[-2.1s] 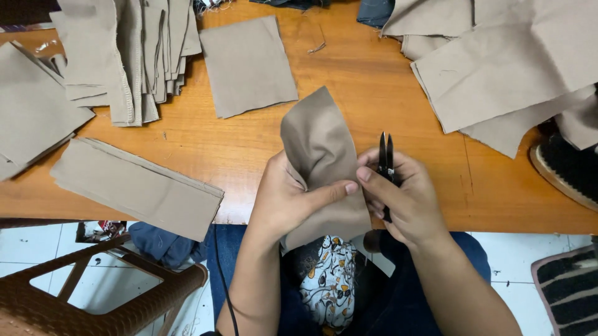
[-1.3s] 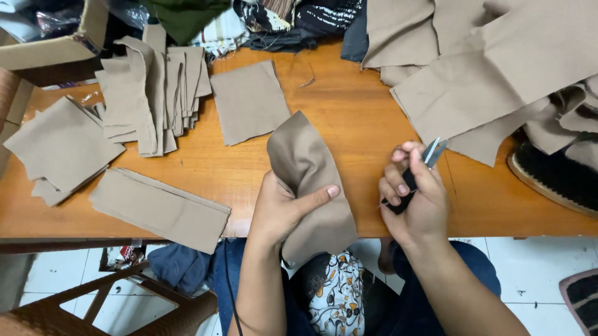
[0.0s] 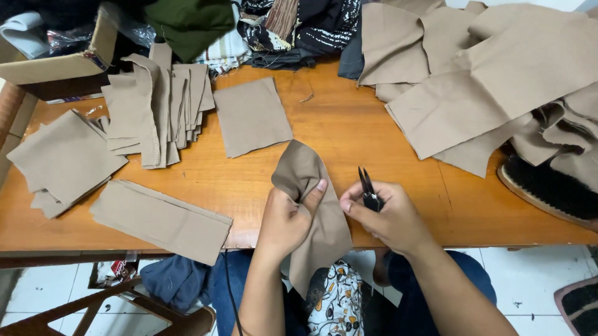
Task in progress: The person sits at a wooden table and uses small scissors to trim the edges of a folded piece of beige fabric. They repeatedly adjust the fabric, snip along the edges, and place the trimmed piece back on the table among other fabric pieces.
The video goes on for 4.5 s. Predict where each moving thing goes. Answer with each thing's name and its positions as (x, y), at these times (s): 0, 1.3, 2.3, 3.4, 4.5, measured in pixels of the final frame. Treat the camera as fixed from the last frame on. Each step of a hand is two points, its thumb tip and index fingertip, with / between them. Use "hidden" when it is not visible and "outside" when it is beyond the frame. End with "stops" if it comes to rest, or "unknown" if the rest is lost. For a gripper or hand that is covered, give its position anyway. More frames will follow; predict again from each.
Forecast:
beige rectangular fabric piece: (313, 213) (320, 204) (321, 196) (309, 196) (291, 196)
small black thread snips: (370, 198) (377, 197) (388, 189) (387, 190) (495, 181)
left hand: (319, 186)/(320, 188) (332, 220)/(323, 196) (317, 228)/(319, 177) (339, 195)/(323, 180) (301, 196)/(289, 174)
right hand: (343, 206)/(344, 201) (351, 204)/(349, 202) (367, 187)/(365, 190) (366, 183)/(363, 186) (474, 158)/(482, 158)

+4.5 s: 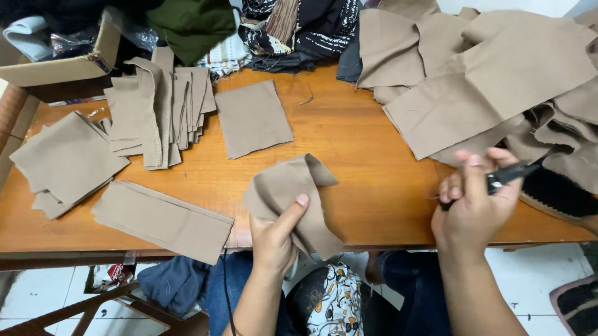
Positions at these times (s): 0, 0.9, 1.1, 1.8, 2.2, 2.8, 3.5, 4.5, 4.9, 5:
beige rectangular fabric piece: (292, 198) (314, 210) (315, 211) (342, 225) (308, 235) (300, 197) (309, 200) (327, 222) (334, 225) (336, 229)
small black thread snips: (491, 182) (384, 212) (396, 202) (506, 185) (587, 199) (377, 231) (387, 225) (486, 186) outside outside
left hand: (301, 198)/(289, 176) (348, 233)/(349, 218) (349, 233)/(351, 215) (319, 224)/(364, 219) (270, 202)/(325, 224) (329, 229)/(335, 192) (314, 194)/(323, 196) (322, 231)/(349, 240) (345, 237)/(342, 236) (354, 249)/(356, 242)
right hand: (470, 160)/(477, 159) (360, 214)/(359, 216) (374, 197)/(370, 197) (523, 152)/(524, 155) outside (355, 229)/(340, 222) (357, 232)/(362, 225) (493, 161)/(492, 162) outside outside/(585, 249)

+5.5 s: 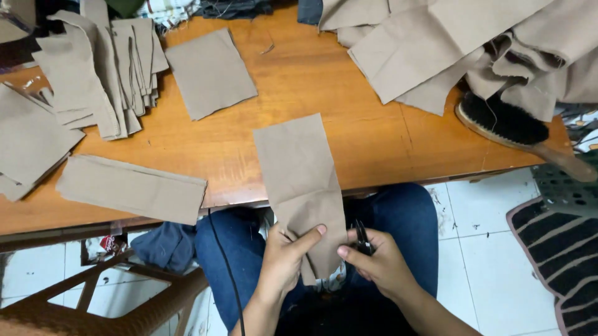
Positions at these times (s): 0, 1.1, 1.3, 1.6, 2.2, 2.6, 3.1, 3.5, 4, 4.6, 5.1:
beige rectangular fabric piece: (304, 194) (305, 198) (307, 202) (309, 201) (304, 197) (307, 198) (309, 199) (313, 202) (309, 207) (315, 208) (328, 215)
small black thread snips: (363, 245) (401, 234) (454, 212) (597, 234) (371, 261) (400, 241) (375, 252) (386, 249) (459, 226) (379, 257) (390, 211)
left hand: (324, 226)/(321, 210) (344, 271)/(336, 249) (343, 271)/(339, 260) (343, 273)/(338, 250) (345, 267)/(335, 250) (349, 274)/(341, 258) (351, 277)/(345, 260) (357, 277)/(352, 265) (341, 272)/(334, 256) (344, 268)/(341, 255) (347, 277)/(338, 263)
right hand: (340, 247)/(337, 242) (381, 228)/(378, 227) (449, 194)/(450, 196) outside (347, 263)/(345, 263) (378, 236)/(375, 239) (352, 257)/(355, 260) (363, 256)/(364, 257) (441, 217)/(440, 219) (358, 260)/(354, 256) (365, 210)/(366, 215)

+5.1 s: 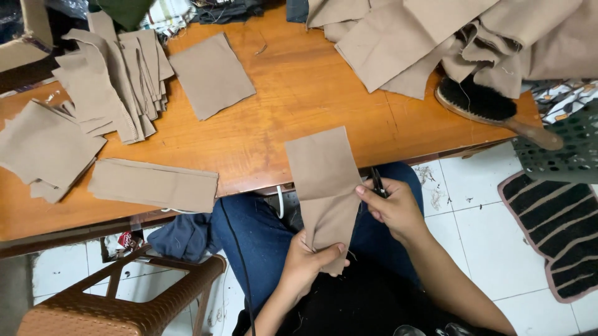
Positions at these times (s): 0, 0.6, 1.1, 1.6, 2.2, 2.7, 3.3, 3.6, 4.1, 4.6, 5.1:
beige rectangular fabric piece: (326, 196) (324, 200) (296, 198) (293, 197) (290, 198) (317, 219) (305, 197) (285, 238) (311, 179) (288, 131) (296, 149)
small black thread snips: (379, 189) (374, 200) (482, 182) (369, 232) (370, 220) (414, 189) (451, 183) (543, 185) (357, 227) (360, 195) (357, 204)
left hand: (345, 247)/(338, 236) (314, 212)/(325, 205) (288, 214)/(299, 197) (270, 199)/(309, 186) (332, 239)/(316, 203) (323, 254)/(307, 206) (277, 212)/(296, 207) (261, 224)/(278, 215) (285, 174)/(294, 152) (263, 110)/(215, 71) (321, 149)/(312, 116)
right hand: (358, 189)/(359, 194) (353, 203)/(358, 207) (469, 162)/(472, 153) (344, 243)/(343, 236) (349, 226)/(351, 227) (401, 179)/(398, 183) (452, 164)/(451, 169) (555, 159)/(562, 166) (357, 222)/(347, 215) (335, 199)/(342, 196) (337, 202)/(344, 204)

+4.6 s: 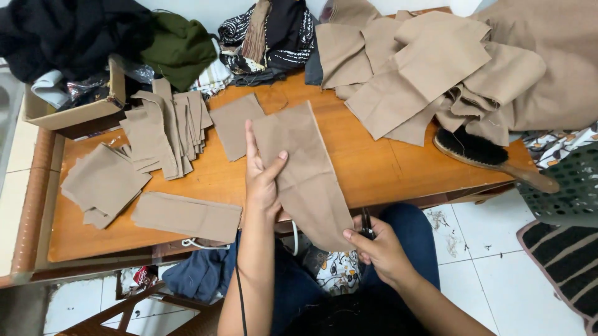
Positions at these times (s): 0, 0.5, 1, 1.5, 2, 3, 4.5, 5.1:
beige rectangular fabric piece: (304, 173) (310, 188) (306, 176) (308, 173) (310, 173) (316, 186) (318, 189) (318, 190)
small black thread snips: (367, 231) (365, 240) (377, 247) (363, 238) (385, 242) (374, 248) (369, 264) (370, 265)
left hand: (284, 155)/(247, 125) (332, 188)/(324, 160) (333, 188)/(325, 154) (326, 174)/(317, 143) (324, 173)/(320, 153) (319, 251)/(304, 232) (352, 239)/(346, 239) (353, 245)/(348, 244)
right hand: (344, 234)/(351, 232) (347, 238)/(354, 241) (363, 238)/(355, 236) (345, 228)/(346, 228) (372, 235)/(369, 225) (357, 241)/(358, 241) (370, 239)/(360, 261) (369, 239)/(363, 261)

